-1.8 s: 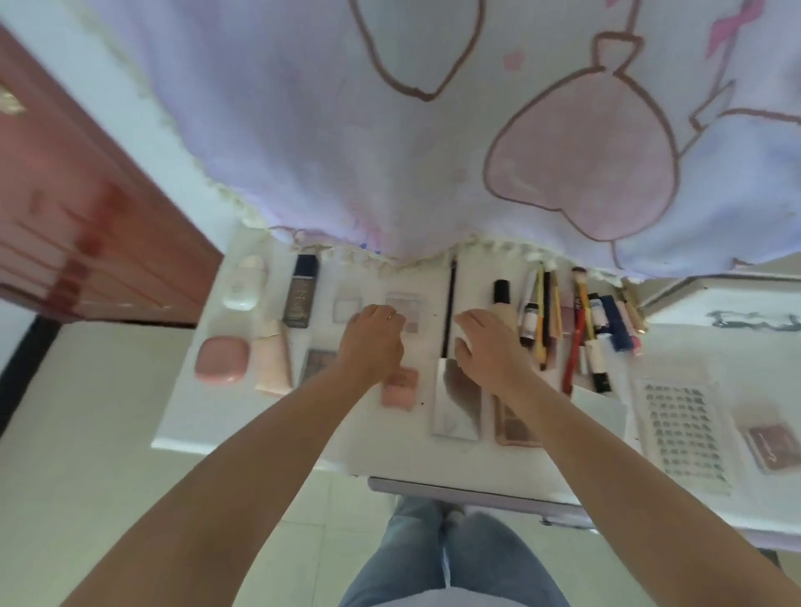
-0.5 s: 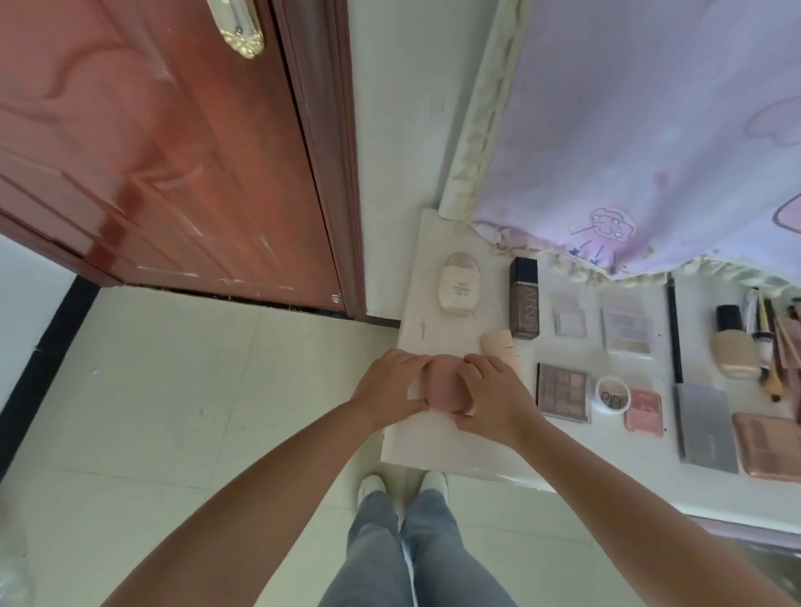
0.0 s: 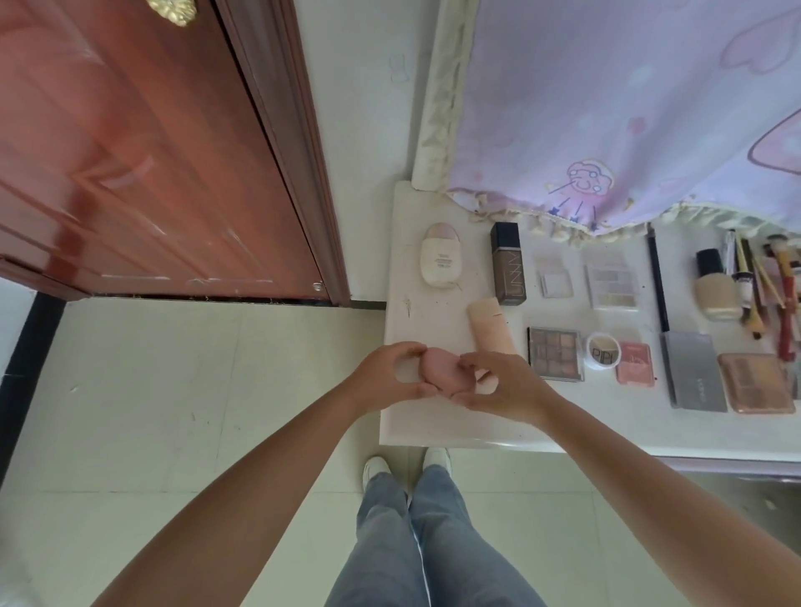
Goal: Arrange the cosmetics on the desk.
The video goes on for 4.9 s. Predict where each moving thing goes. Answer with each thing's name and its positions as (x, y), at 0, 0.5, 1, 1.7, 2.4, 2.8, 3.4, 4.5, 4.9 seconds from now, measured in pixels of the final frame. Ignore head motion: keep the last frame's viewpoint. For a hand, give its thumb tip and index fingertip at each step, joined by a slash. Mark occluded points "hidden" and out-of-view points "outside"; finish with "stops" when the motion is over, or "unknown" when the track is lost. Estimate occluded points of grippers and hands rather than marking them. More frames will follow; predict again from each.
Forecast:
pink rounded powder compact: (447, 372) (455, 383) (467, 354) (459, 337) (466, 350) (474, 356) (447, 377) (434, 364) (435, 362)
peach cosmetic tube: (493, 335) (493, 335) (493, 335) (493, 335) (493, 335) (493, 335) (493, 335) (493, 335) (496, 355)
left hand: (434, 388)/(427, 344) (434, 378)/(439, 360) (457, 384)/(455, 354) (438, 353)/(441, 320) (454, 387)/(447, 313) (454, 392)/(455, 320) (433, 407)/(432, 355) (428, 392)/(423, 332) (423, 382)/(413, 332)
right hand: (450, 394)/(450, 359) (464, 415)/(453, 363) (482, 367)/(473, 346) (471, 343)/(460, 315) (473, 381)/(465, 333) (492, 389)/(471, 343) (471, 320)/(461, 322) (479, 292)/(473, 282) (478, 338)/(494, 319)

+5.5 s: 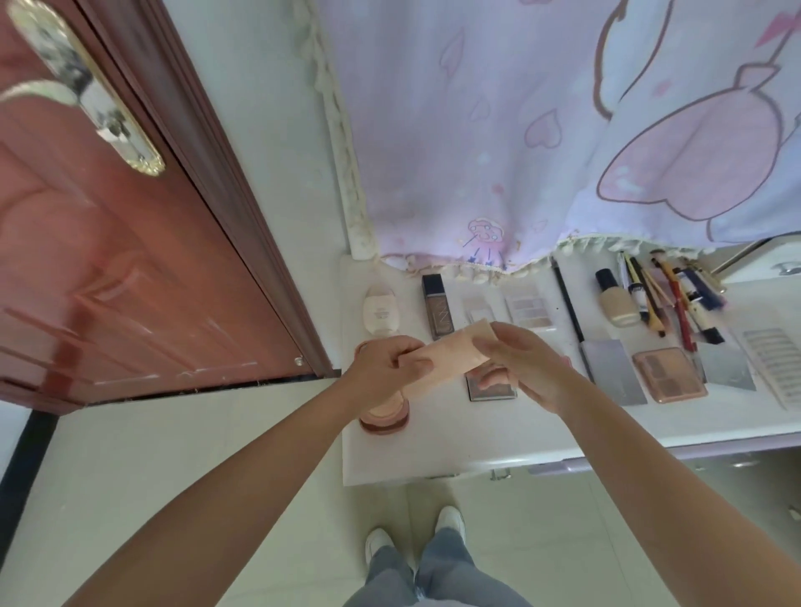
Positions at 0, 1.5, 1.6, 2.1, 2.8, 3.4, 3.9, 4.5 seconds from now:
peach cosmetic tube: (438, 363) (419, 373) (425, 377) (463, 419) (481, 398) (508, 389) (548, 402) (548, 402)
peach tube cap: (479, 335) (460, 347) (457, 349) (449, 364) (438, 363) stops
dark nine-pan eyeshadow palette: (489, 388) (489, 388) (489, 388) (489, 388) (489, 388) (490, 378) (494, 362) (561, 345)
left hand: (428, 362)/(433, 359) (403, 377)/(413, 376) (405, 383)/(415, 380) (428, 438)/(434, 432) (427, 424)/(410, 424) (460, 410)/(424, 401) (454, 392)/(435, 379) (567, 385)/(541, 316)
right hand: (467, 345)/(459, 345) (466, 353)/(464, 342) (465, 358)/(459, 347) (451, 362)/(435, 349) (446, 354)/(435, 352) (491, 374)/(478, 350) (503, 388)/(497, 355) (571, 378)/(562, 339)

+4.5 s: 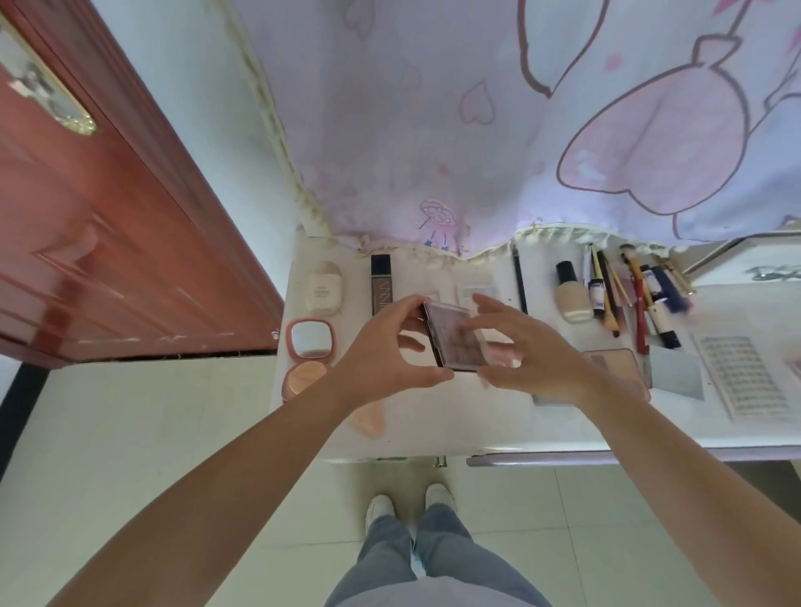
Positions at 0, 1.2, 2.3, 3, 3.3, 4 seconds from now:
dark nine-pan eyeshadow palette: (454, 335) (438, 353) (421, 390) (422, 387) (432, 387) (432, 387)
round clear lid with black lettering: hidden hidden (463, 359) (463, 356) (468, 354) (488, 352)
left hand: (458, 378)/(445, 304) (434, 388)/(418, 321) (406, 410)/(395, 402) (398, 407)/(398, 385) (400, 409)/(402, 392) (483, 370)/(480, 325)
right hand: (472, 371)/(457, 329) (459, 364)/(452, 365) (435, 330)/(424, 332) (454, 373)/(451, 334) (460, 367)/(458, 337) (478, 354)/(473, 344)

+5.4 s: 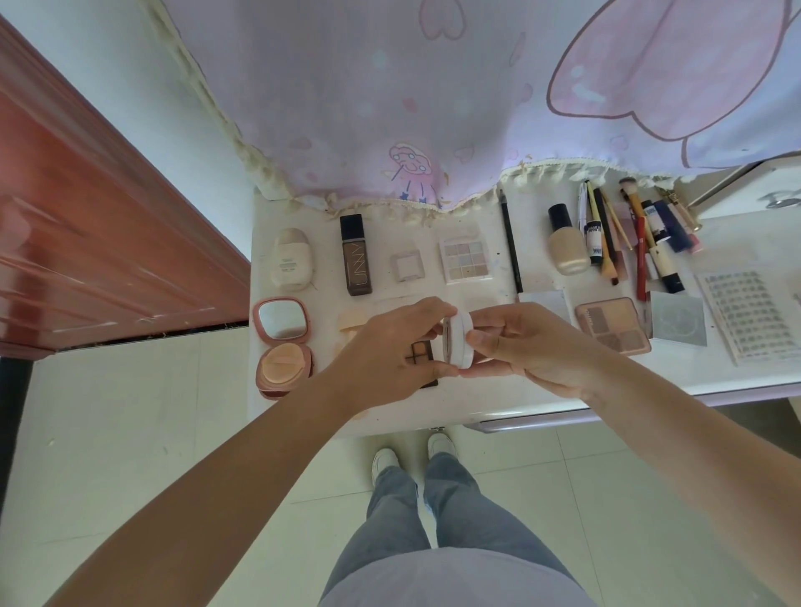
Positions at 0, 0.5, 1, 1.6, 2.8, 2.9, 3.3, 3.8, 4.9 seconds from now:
round white concealer pot: (457, 339) (451, 340) (443, 340) (433, 343) (405, 328) (403, 329) (398, 348) (475, 377) (452, 370)
round clear lid with black lettering: (467, 339) (461, 341) (451, 340) (439, 343) (465, 343) (456, 348) (447, 334) (447, 322) (447, 322)
left hand: (463, 366)/(460, 313) (460, 369)/(460, 315) (444, 328)/(440, 318) (428, 326)/(417, 329) (380, 308)/(412, 327) (379, 312)/(411, 326) (377, 343)/(407, 342) (454, 367)/(477, 381) (422, 350)/(425, 344)
right hand: (460, 339)/(436, 328) (454, 344)/(434, 335) (445, 314)/(420, 356) (428, 311)/(427, 353) (484, 334)/(473, 323) (467, 342)/(469, 315) (445, 348)/(436, 310) (507, 358)/(497, 340) (484, 344)/(471, 300)

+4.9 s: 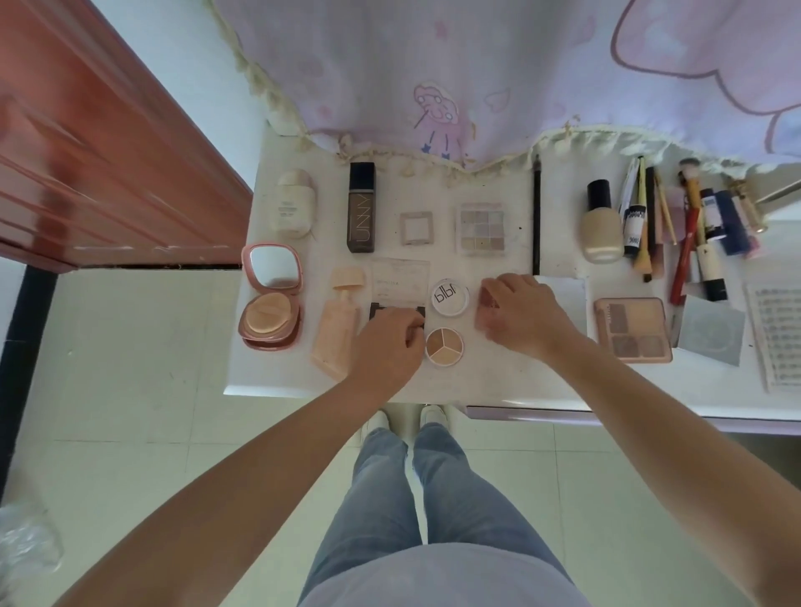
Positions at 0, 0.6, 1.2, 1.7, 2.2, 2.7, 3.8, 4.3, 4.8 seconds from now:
small pink blush palette: (488, 309) (499, 306) (614, 268) (666, 285) (713, 302) (533, 340) (517, 348) (531, 319) (531, 319)
silver rectangular powder compact: (568, 303) (568, 303) (568, 303) (568, 303) (568, 303) (568, 303) (568, 303) (557, 317) (637, 308)
left hand: (415, 322)/(421, 316) (485, 302)/(500, 301) (558, 284)/(555, 249) (585, 311)/(611, 240) (608, 340)/(619, 273) (498, 370)/(489, 333) (481, 369)/(467, 364) (486, 337)/(476, 325) (588, 312)/(570, 259)
right hand: (486, 326)/(481, 276) (486, 354)/(502, 267) (584, 301)/(569, 282) (611, 299)/(572, 295) (644, 322)/(583, 313) (553, 308)/(536, 316) (512, 293)/(507, 297) (526, 342)/(566, 315) (654, 345)/(635, 303)

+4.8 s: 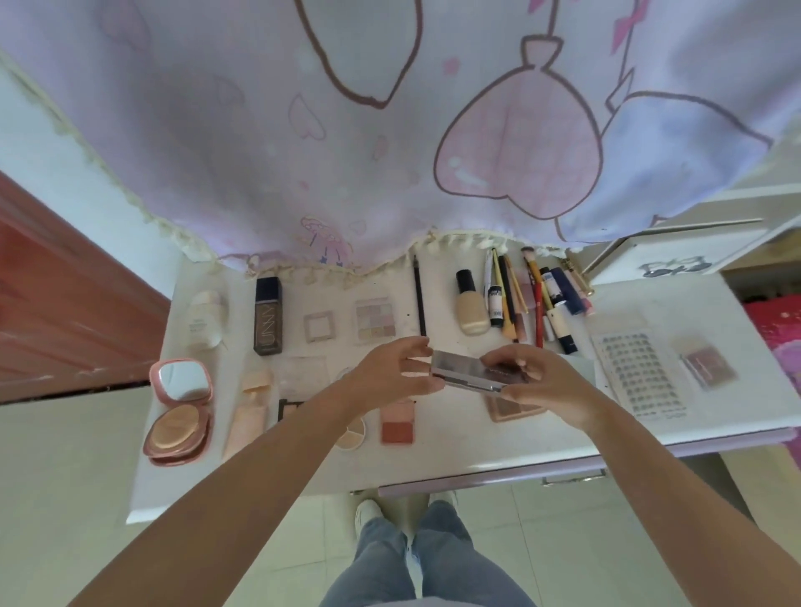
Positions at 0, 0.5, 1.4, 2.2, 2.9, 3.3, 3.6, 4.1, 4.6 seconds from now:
silver rectangular powder compact: (477, 373) (454, 377) (457, 402) (463, 409) (448, 411) (457, 408) stops
tan four-pan makeup palette: (513, 405) (513, 405) (513, 405) (513, 405) (513, 405) (514, 396) (523, 395) (665, 384) (687, 365)
left hand: (443, 381)/(431, 338) (433, 409)/(432, 336) (433, 420)/(428, 354) (427, 443)/(431, 425) (409, 437)/(415, 431) (407, 431)/(414, 410) (444, 416)/(443, 419) (597, 414)/(552, 344) (620, 403)/(579, 325)
right hand: (491, 401)/(477, 368) (457, 408)/(442, 359) (468, 402)/(454, 385) (456, 369)/(445, 365) (445, 375)/(439, 368) (514, 415)/(500, 371) (512, 421)/(485, 365) (618, 416)/(582, 355) (640, 362)/(616, 322)

